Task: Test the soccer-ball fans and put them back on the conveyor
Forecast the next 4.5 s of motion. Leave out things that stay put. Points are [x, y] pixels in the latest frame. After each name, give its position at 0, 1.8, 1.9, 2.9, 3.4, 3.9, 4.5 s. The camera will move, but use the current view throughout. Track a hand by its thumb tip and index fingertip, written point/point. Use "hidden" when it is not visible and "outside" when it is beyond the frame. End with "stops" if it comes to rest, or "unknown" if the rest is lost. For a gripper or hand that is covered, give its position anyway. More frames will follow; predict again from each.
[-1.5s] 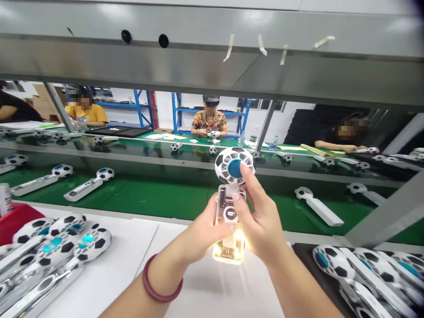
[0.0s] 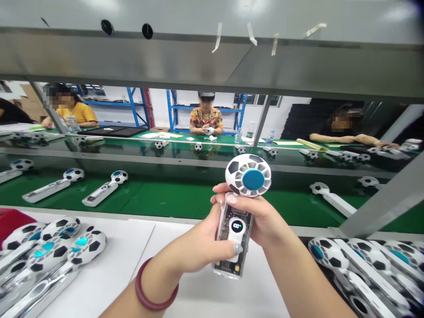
soccer-ball handheld fan: [240, 215] hidden [250, 179] hidden hidden hidden [266, 188]
soccer-ball handheld fan: [106, 188] [133, 189] [136, 189] [248, 201] [251, 206] [254, 207] [245, 201]
left hand: [240, 249]/[239, 204] [134, 197]/[124, 194] [136, 200]/[124, 195] [251, 217]/[241, 197] [254, 226]/[245, 205] [256, 228]/[247, 204] [244, 229]/[237, 199]

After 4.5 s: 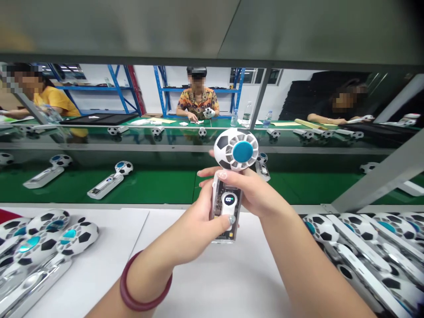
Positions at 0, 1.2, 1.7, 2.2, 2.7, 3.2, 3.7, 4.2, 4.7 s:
soccer-ball handheld fan: [231, 184] hidden hidden [236, 169] [205, 170] stops
soccer-ball handheld fan: [111, 179] [111, 179] [136, 181] [147, 181] [174, 169] [216, 187] [227, 188] [230, 189] [221, 182]
left hand: [234, 213]/[228, 183] [178, 184]/[183, 164] [134, 182]/[128, 181] [144, 188]/[141, 186] [177, 178]/[179, 179] [232, 210]/[232, 193] [238, 209]/[236, 188] [239, 215]/[236, 191] [225, 212]/[226, 179]

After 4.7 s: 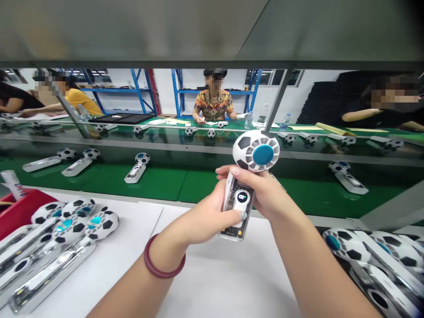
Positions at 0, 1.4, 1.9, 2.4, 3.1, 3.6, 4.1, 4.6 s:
soccer-ball handheld fan: [246, 184] hidden hidden [261, 168] hidden hidden hidden hidden
soccer-ball handheld fan: [137, 168] [137, 168] [155, 170] [173, 164] [244, 173] [251, 174] [252, 175] [262, 178]
left hand: [244, 215]/[245, 181] [166, 172]/[163, 169] [161, 178]/[156, 178] [176, 165]/[181, 171] [238, 191]/[231, 179] [243, 194]/[234, 179] [246, 197]/[237, 180] [248, 210]/[242, 180]

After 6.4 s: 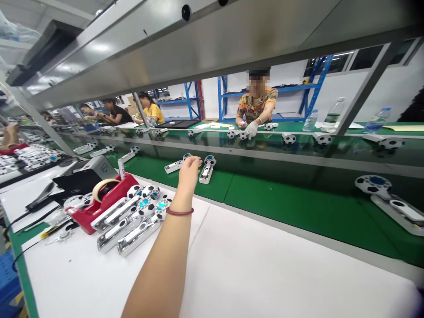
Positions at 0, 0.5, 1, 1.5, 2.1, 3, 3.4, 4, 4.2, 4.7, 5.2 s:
soccer-ball handheld fan: hidden [356, 176] [396, 213] stops
soccer-ball handheld fan: [207, 169] [207, 169] [226, 170] [321, 194] [345, 227] [272, 230] [274, 229] [274, 231] [274, 231] [272, 232] [271, 233]
left hand: [198, 161]/[200, 159] [206, 173]/[204, 172] [228, 175]/[226, 177] [309, 247]/[285, 204] [317, 248]/[301, 228] [268, 260]/[264, 240] [269, 259]/[265, 236] [270, 257]/[265, 239] stops

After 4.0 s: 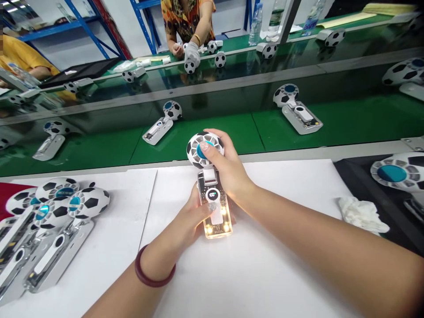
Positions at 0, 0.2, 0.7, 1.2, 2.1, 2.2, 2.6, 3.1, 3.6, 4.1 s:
soccer-ball handheld fan: [211, 184] [211, 184] [211, 185] [211, 185] [201, 261] stops
soccer-ball handheld fan: [162, 123] [162, 123] [162, 123] [162, 123] [162, 123] [186, 108] [92, 153] [133, 163] [140, 160] [153, 162]
left hand: [222, 205]/[219, 184] [224, 204]/[218, 183] [225, 199]/[219, 189] [223, 201]/[218, 187] [184, 174]/[201, 177] [181, 172]/[196, 174] [163, 162]/[176, 159] [191, 179]/[187, 161] [193, 174]/[190, 164] [193, 176]/[188, 161]
right hand: [201, 143]/[206, 133] [202, 143]/[207, 134] [204, 144]/[208, 136] [204, 144]/[209, 135] [181, 146]/[178, 132] [184, 142]/[182, 136] [187, 171]/[190, 177] [168, 134]/[184, 111] [152, 123]/[164, 115] [154, 122]/[166, 113]

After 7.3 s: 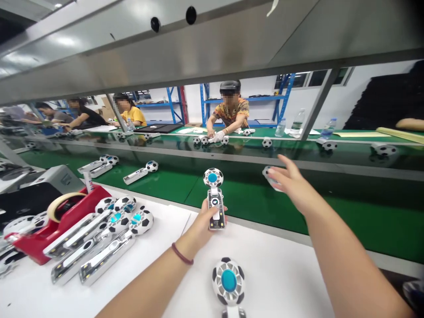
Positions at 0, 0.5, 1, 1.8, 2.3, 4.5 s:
soccer-ball handheld fan: [215, 198] [234, 208] [232, 208] [233, 209] [235, 211] [273, 177]
left hand: [221, 205]/[217, 200] [234, 222]/[229, 207] [235, 222]/[228, 207] [236, 228]/[228, 205] [235, 230]/[230, 206] unknown
right hand: [266, 170]/[278, 157] [229, 185]/[232, 178] [229, 185]/[231, 178] [222, 198]/[220, 202] [225, 201]/[220, 203] [263, 168]/[268, 158]

